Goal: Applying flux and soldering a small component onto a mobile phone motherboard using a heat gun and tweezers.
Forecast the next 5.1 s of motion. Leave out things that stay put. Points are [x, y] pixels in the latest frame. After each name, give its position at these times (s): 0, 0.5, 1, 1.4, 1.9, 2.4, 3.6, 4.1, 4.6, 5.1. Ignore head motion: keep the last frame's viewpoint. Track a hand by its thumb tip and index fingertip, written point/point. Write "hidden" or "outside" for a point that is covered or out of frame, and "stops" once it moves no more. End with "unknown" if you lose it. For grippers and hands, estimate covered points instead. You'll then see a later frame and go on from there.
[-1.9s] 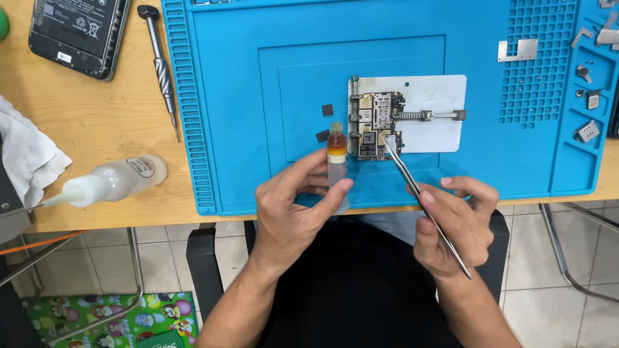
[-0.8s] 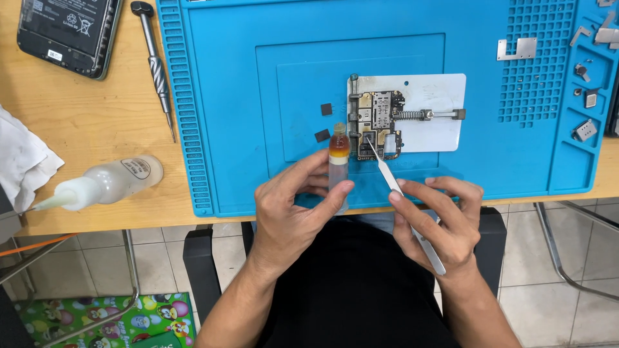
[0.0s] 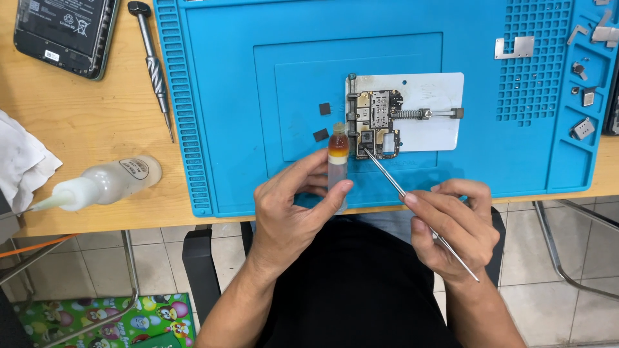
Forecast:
amber flux syringe: [338, 164] [338, 165] [341, 165] [339, 176] [339, 178] [340, 178] [332, 166] stops
metal tweezers: [422, 216] [418, 215] [431, 219] [419, 217] [400, 214] [397, 212] [429, 211] [417, 213] stops
left hand: [353, 184]/[334, 148] [352, 183]/[334, 148] [352, 186]/[335, 149] [348, 199]/[334, 159] [351, 202]/[335, 159] [352, 202]/[336, 158] [345, 187]/[325, 149] stops
right hand: [413, 217]/[402, 200] [408, 216]/[399, 198] [427, 218]/[419, 202] [422, 229]/[413, 205] [403, 227]/[397, 202] [401, 231]/[395, 205] [429, 217]/[420, 196] [415, 215]/[409, 198] stops

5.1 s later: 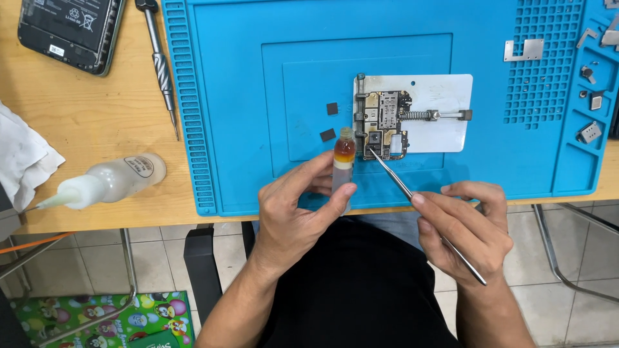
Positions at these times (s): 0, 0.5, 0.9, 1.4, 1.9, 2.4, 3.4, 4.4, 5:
metal tweezers: [427, 216] [437, 224] [440, 221] [432, 221] [436, 218] [445, 218] [410, 219] [407, 212] [405, 216]
right hand: [424, 216]/[414, 199] [428, 218]/[419, 202] [428, 214]/[422, 200] [424, 213]/[414, 201] [427, 209]/[417, 198] [442, 221]/[436, 201] [412, 238]/[405, 210] [413, 231]/[403, 202] [407, 235]/[403, 207]

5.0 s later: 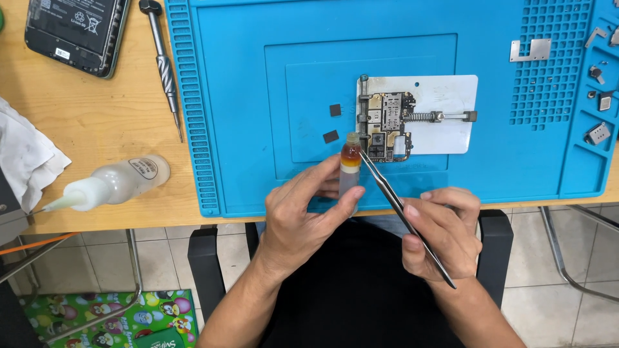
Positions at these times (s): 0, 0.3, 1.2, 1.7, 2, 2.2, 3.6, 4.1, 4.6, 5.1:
amber flux syringe: [349, 173] [350, 173] [346, 171] [348, 172] [348, 172] [346, 173] [45, 178] stops
metal tweezers: [407, 218] [407, 217] [427, 205] [418, 208] [418, 210] [418, 210] [532, 162] [543, 168] [542, 173] [533, 177]
clear squeeze bottle with needle tip: [116, 182] [116, 182] [116, 182] [116, 182] [116, 182] [116, 182] [116, 182] [56, 100] [60, 109] [60, 109]
left hand: [363, 193]/[343, 155] [364, 191]/[345, 155] [361, 192]/[339, 153] [362, 192]/[340, 155] [361, 192]/[341, 155] [360, 191]/[340, 154] [113, 212]/[24, 217] [105, 122]/outside [328, 139]/[320, 126] [373, 161]/[369, 155]
right hand: [409, 237]/[405, 210] [410, 234]/[404, 207] [427, 209]/[422, 189] [415, 212]/[411, 193] [415, 215]/[411, 195] [415, 214]/[411, 195] [552, 181]/[539, 157] [556, 182]/[540, 156] [537, 181]/[532, 155] [528, 185]/[523, 162]

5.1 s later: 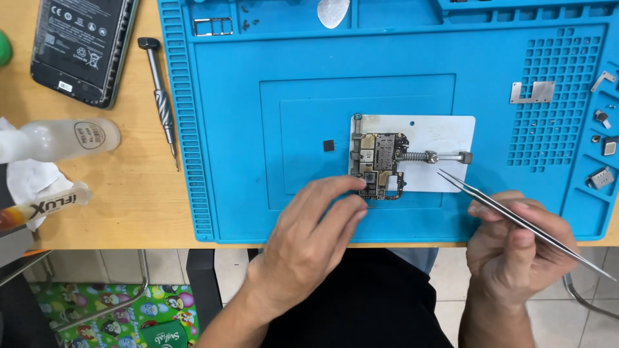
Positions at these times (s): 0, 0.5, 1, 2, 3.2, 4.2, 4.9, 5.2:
metal tweezers: [527, 225] [524, 228] [524, 228] [501, 242] [488, 230] stops
left hand: [361, 208]/[358, 202] [364, 187]/[363, 187] [366, 184]/[362, 184] [338, 202]/[371, 193] [351, 201]/[362, 196] [353, 199]/[367, 192] stops
right hand: [521, 234]/[519, 208] [519, 235]/[515, 209] [518, 234]/[514, 209] [471, 231]/[475, 219] [454, 217]/[455, 209] stops

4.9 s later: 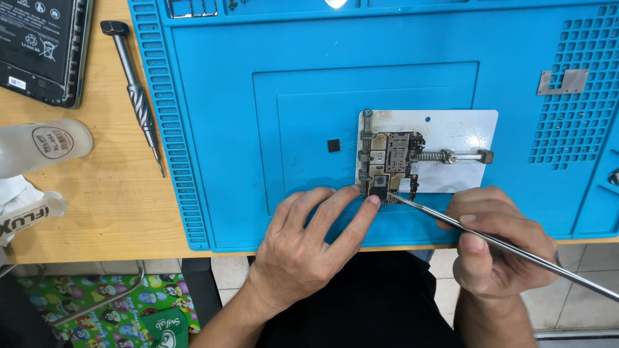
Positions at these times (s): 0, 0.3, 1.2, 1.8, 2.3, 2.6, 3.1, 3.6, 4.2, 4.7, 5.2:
metal tweezers: [509, 247] [506, 246] [502, 253] [510, 254] [554, 226] [554, 225] [550, 224] [549, 224] [531, 230] [514, 220] [513, 220]
small black square chip: [334, 145] [334, 145] [334, 145] [334, 145] [336, 149] hidden hidden hidden [386, 185] [381, 181] [381, 182]
left hand: [359, 205]/[375, 200] [360, 207]/[375, 199] [360, 208]/[375, 200] [345, 209]/[344, 185] [332, 149]/[329, 147] [364, 180]/[365, 180] [378, 180]/[378, 184] [377, 175]/[378, 179] [366, 200]/[377, 176] [381, 223]/[379, 187] [386, 226]/[380, 189]
right hand: [469, 232]/[469, 221] [468, 230]/[467, 219] [457, 234]/[456, 225] [472, 239]/[472, 228] [548, 225]/[543, 215] [550, 225]/[544, 215] [547, 225]/[541, 214] [542, 223]/[538, 214] [503, 219]/[491, 200] [464, 207]/[456, 192] [464, 209]/[457, 193]

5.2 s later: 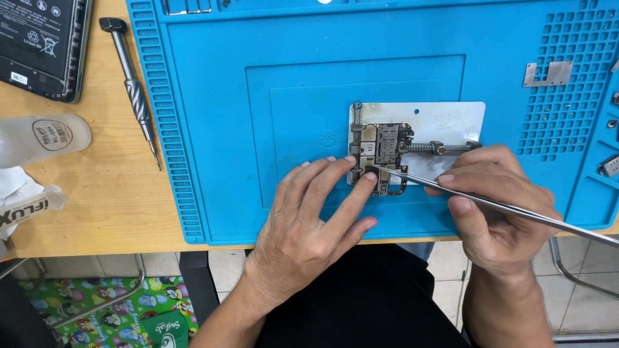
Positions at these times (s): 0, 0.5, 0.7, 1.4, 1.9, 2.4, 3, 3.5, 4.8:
metal tweezers: [499, 205] [502, 209] [502, 208] [503, 209] [507, 212] [512, 207] [523, 202] [532, 201] [617, 243]
right hand: [452, 195]/[446, 181] [451, 197]/[445, 183] [454, 196]/[448, 184] [456, 198]/[449, 184] [460, 200]/[453, 187] [483, 199]/[474, 186] [509, 197]/[502, 187] [520, 198]/[513, 186] [608, 238]/outside

